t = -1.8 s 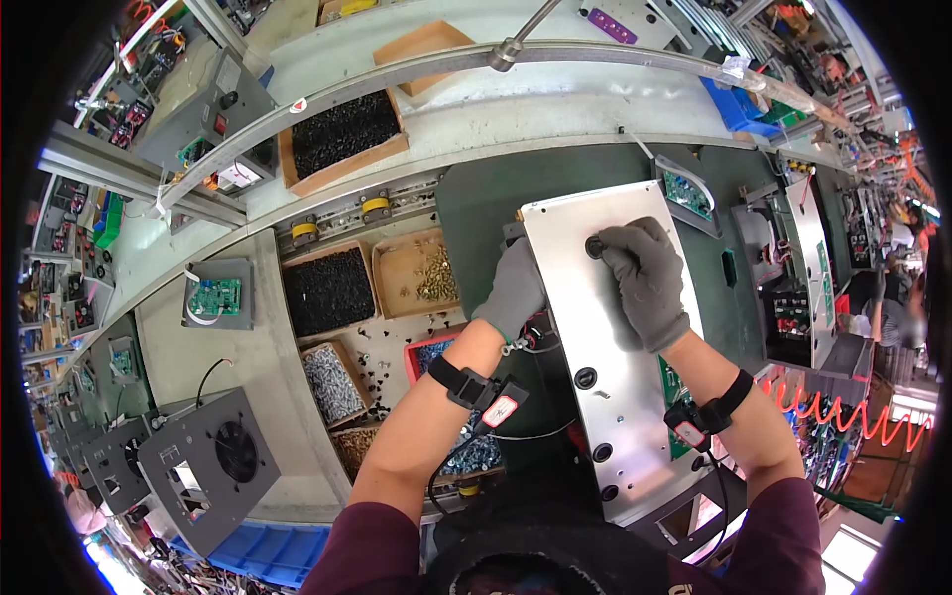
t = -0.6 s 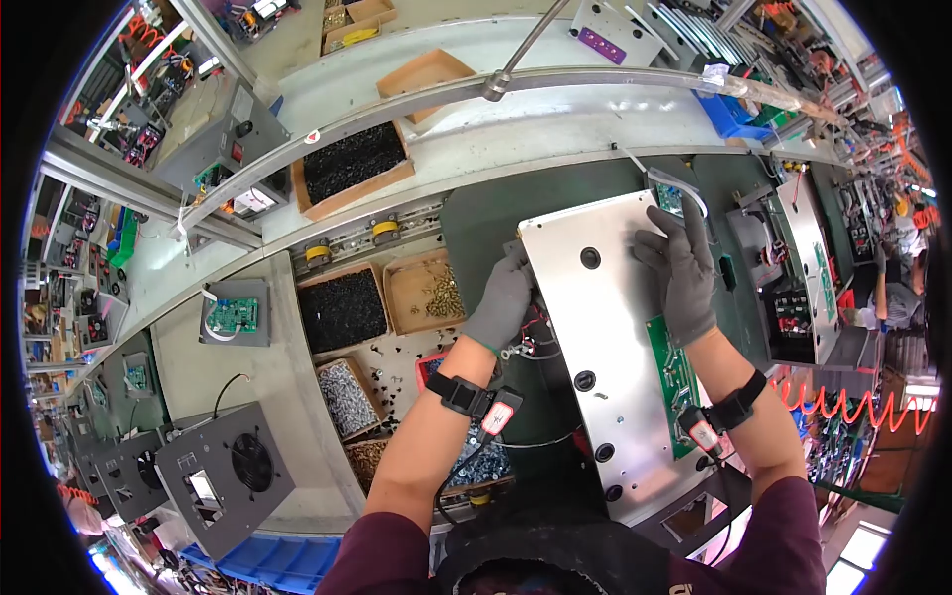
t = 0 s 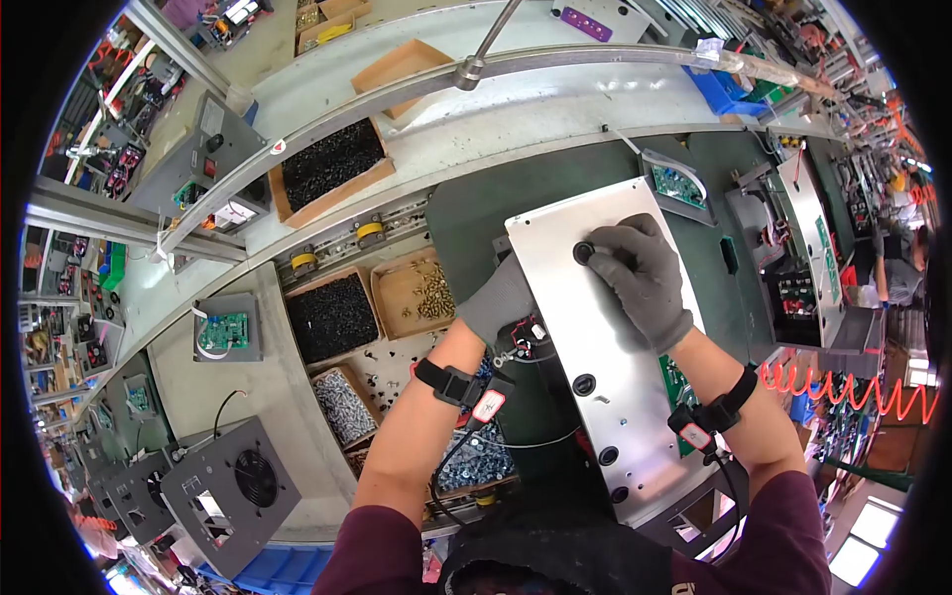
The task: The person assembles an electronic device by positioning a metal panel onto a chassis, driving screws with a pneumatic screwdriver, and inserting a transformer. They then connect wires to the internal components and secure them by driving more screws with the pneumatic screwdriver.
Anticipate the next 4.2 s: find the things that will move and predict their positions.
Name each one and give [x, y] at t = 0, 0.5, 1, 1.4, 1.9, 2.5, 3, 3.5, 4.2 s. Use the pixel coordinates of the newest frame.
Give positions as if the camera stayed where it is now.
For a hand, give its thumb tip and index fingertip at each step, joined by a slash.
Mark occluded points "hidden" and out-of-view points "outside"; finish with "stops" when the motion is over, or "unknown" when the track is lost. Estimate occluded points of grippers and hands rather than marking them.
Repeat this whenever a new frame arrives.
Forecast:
white cable with connector: [535, 443] [535, 443] [535, 443] [535, 443] [535, 443] [543, 443] [559, 521] [560, 435] [587, 457]
red and black twisted wire with white plug: [533, 330] [523, 329] [518, 327] [580, 255] [582, 254] [587, 233] [578, 212] stops
left hand: [565, 274]/[570, 241] [562, 267]/[567, 251] [570, 256]/[578, 235] [561, 253]/[571, 232] [551, 251]/[561, 230] [514, 461]/[522, 435] [551, 530]/[565, 511] [591, 457]/[591, 458] [614, 465]/[621, 435]
right hand: [603, 261]/[599, 238] [600, 265]/[594, 242] [592, 265]/[589, 245] [600, 265]/[592, 242] [585, 268]/[583, 243] [589, 261]/[589, 243] [821, 361]/[819, 299] [783, 479]/[784, 447] [782, 483]/[786, 468]

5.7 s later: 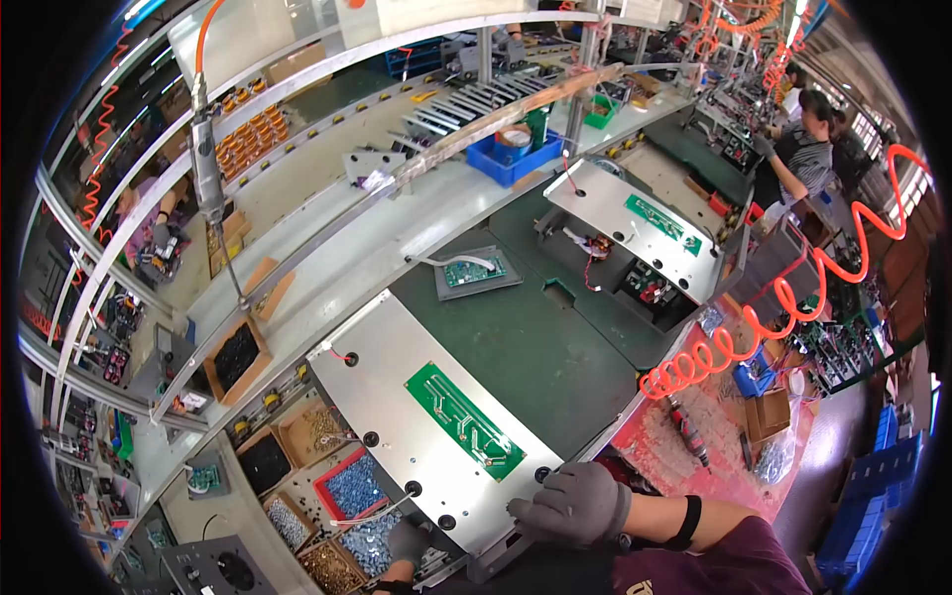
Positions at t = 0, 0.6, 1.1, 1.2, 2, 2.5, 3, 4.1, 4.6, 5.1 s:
grey work pallet: [216, 535] [216, 535] [216, 535] [216, 535] [230, 521] [286, 512] [328, 479] [361, 441] stops
dark grey chassis with fan: [216, 571] [216, 571] [216, 571] [216, 571] [216, 571] [271, 556] [350, 499] [443, 438] stops
red lead with white connector: hidden hidden hidden hidden hidden hidden hidden hidden [240, 523] [192, 516]
left hand: [430, 525]/[421, 524] [498, 492]/[485, 474] [336, 516]/[319, 517] [314, 563]/[300, 566] [315, 579]/[286, 572] [388, 533]/[358, 533] [416, 579]/[419, 569] [219, 510]/[219, 512] [237, 509]/[238, 510] [197, 527]/[195, 519]
right hand: [526, 518]/[521, 506] outside/[408, 580] outside outside [480, 386]/[481, 372] [466, 357]/[470, 349] [498, 477]/[489, 472] [419, 549]/[418, 542] [448, 551]/[443, 540] [286, 555]/[274, 539]

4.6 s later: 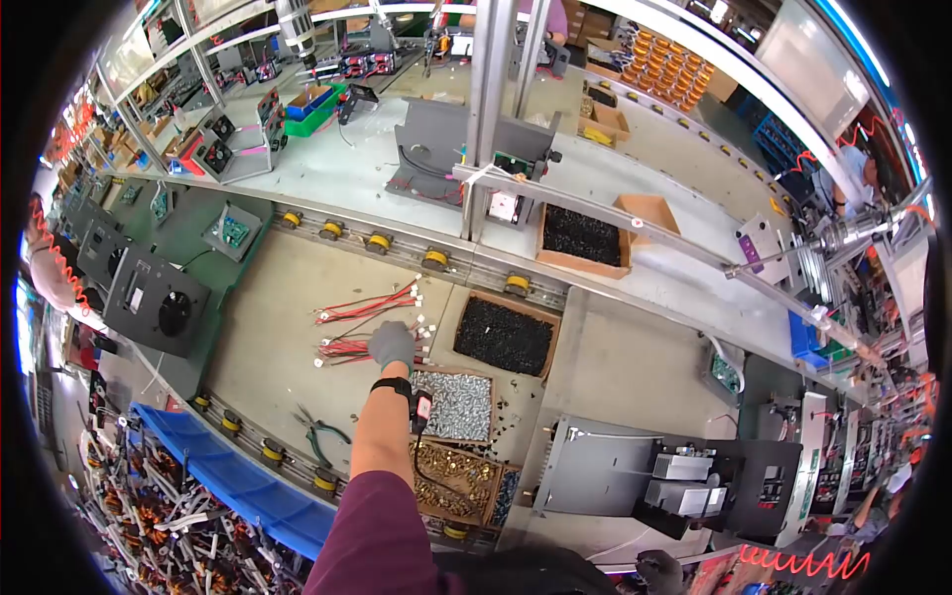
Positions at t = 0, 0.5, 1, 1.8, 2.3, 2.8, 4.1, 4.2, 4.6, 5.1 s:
red lead with white connector: [390, 344] [541, 389] [635, 505] [659, 508] [622, 464] [584, 502] [448, 552] [452, 555] [514, 537] [509, 520]
copper toroidal transformer with leads: hidden hidden hidden hidden hidden hidden hidden hidden [433, 519] [530, 466]
left hand: [408, 333]/[402, 332] [533, 407]/[535, 393] [623, 517]/[621, 505] [648, 513]/[636, 494] [622, 512]/[621, 508] [604, 510]/[611, 505] unknown
right hand: [640, 564]/[640, 553] [637, 522]/[640, 500] [647, 507]/[648, 503] [721, 488]/[726, 480] [702, 494]/[695, 478] [634, 536]/[636, 519] [520, 527]/[505, 509] [525, 520]/[511, 500] [605, 497]/[598, 477] [622, 514]/[619, 497]

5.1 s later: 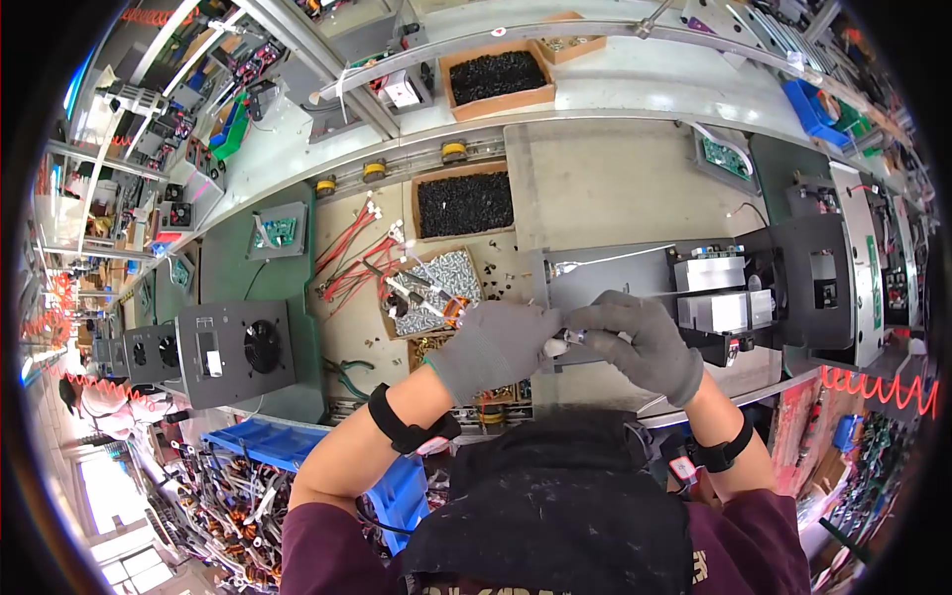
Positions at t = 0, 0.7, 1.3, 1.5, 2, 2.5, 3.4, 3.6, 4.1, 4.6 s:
dark grey chassis with fan: [711, 295] [711, 295] [711, 295] [711, 295] [708, 307] [722, 311] stops
red lead with white connector: [474, 384] [489, 367] [504, 345] [495, 342] hidden hidden hidden hidden hidden hidden
copper toroidal transformer with leads: [458, 311] [481, 320] [493, 302] [483, 298] [524, 310] [531, 306] [522, 338] [521, 341] [527, 340] [581, 327]
left hand: [540, 348]/[545, 323] [398, 312]/[371, 293] [487, 317]/[461, 299] [479, 306]/[455, 280] [523, 313]/[511, 265] [546, 314]/[526, 270] [545, 347]/[520, 299] [544, 347]/[521, 300] [547, 350]/[525, 301] [575, 342]/[577, 289]
right hand: [590, 342]/[575, 319] [622, 346]/[620, 331] [626, 334]/[624, 318] [620, 336]/[619, 319] [591, 397]/[592, 387] [599, 413]/[594, 399] [592, 403]/[588, 406] [595, 399]/[588, 402] [602, 398]/[593, 396] [656, 427]/[672, 386]

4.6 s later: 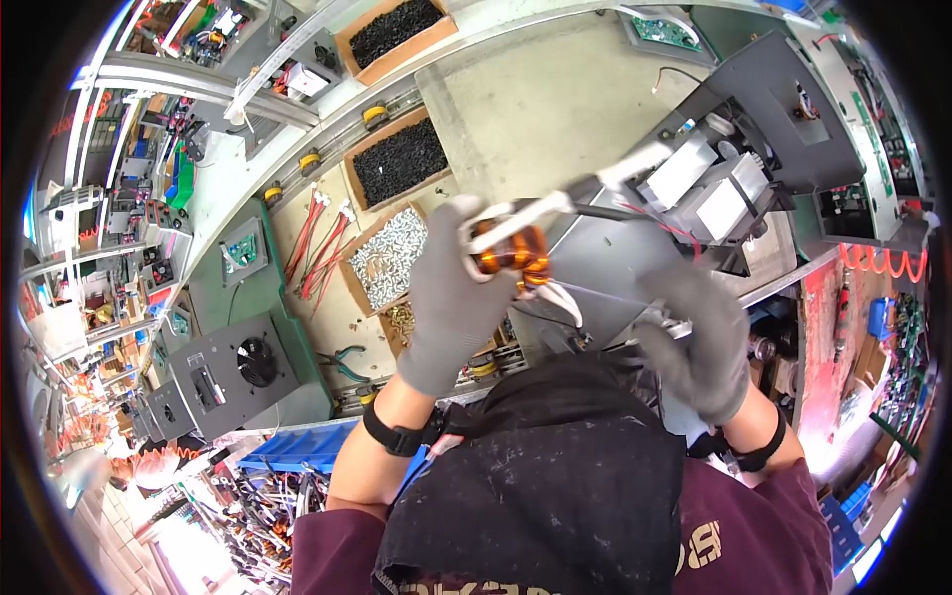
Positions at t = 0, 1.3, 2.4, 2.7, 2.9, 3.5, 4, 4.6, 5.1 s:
dark grey chassis with fan: [699, 193] [699, 193] [690, 198] [692, 162] [692, 164] [664, 158] stops
red lead with white connector: hidden hidden [480, 301] [485, 308] [494, 314] [522, 330] stops
copper toroidal transformer with leads: [510, 250] [640, 275] [634, 272] [645, 265] [662, 253] [625, 224] stops
left hand: [503, 269]/[481, 208] [638, 272]/[644, 264] [641, 270]/[643, 260] [651, 270]/[654, 243] [659, 243]/[662, 217] [475, 247]/[477, 230] [379, 269]/[382, 258] [362, 302]/[360, 289] [550, 275]/[538, 244]
right hand: [620, 354]/[632, 297] [672, 288]/[668, 276] [762, 199]/[756, 182] [755, 140]/[753, 124] [737, 75]/[740, 74] [829, 144]/[823, 137] [827, 322]/[822, 314] [844, 337]/[841, 318] [837, 320]/[843, 299]

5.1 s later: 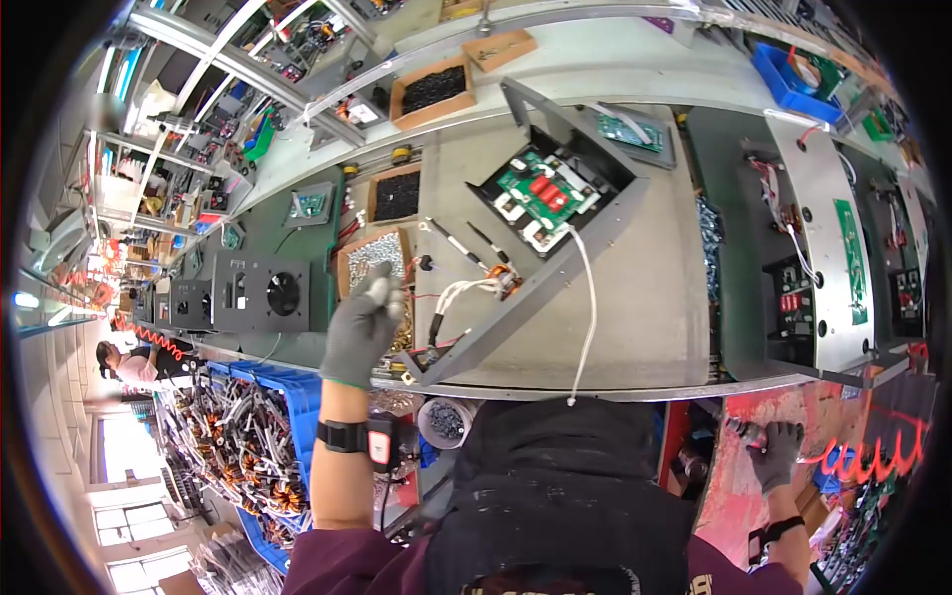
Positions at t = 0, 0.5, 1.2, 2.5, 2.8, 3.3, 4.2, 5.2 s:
copper toroidal transformer with leads: [503, 281] [503, 281] [503, 281] [501, 299] [503, 296] [501, 296] [510, 307] [462, 285]
red and black pneumatic screwdriver: [756, 436] [493, 354] [527, 403] [545, 381] [548, 382] [547, 383] [555, 379] [454, 359]
left hand: [378, 281]/[390, 266] [396, 266]/[421, 283] [396, 255]/[415, 260] [487, 280]/[496, 271] [485, 283]/[495, 271] [483, 281]/[492, 269] [492, 288]/[500, 276] [401, 270]/[419, 276]
right hand: [751, 452]/[766, 432] [474, 391]/[520, 367] [481, 438]/[533, 415] [510, 397]/[561, 388] [520, 402]/[559, 383] [518, 401]/[561, 381] [534, 388]/[571, 373] [426, 386]/[474, 367]

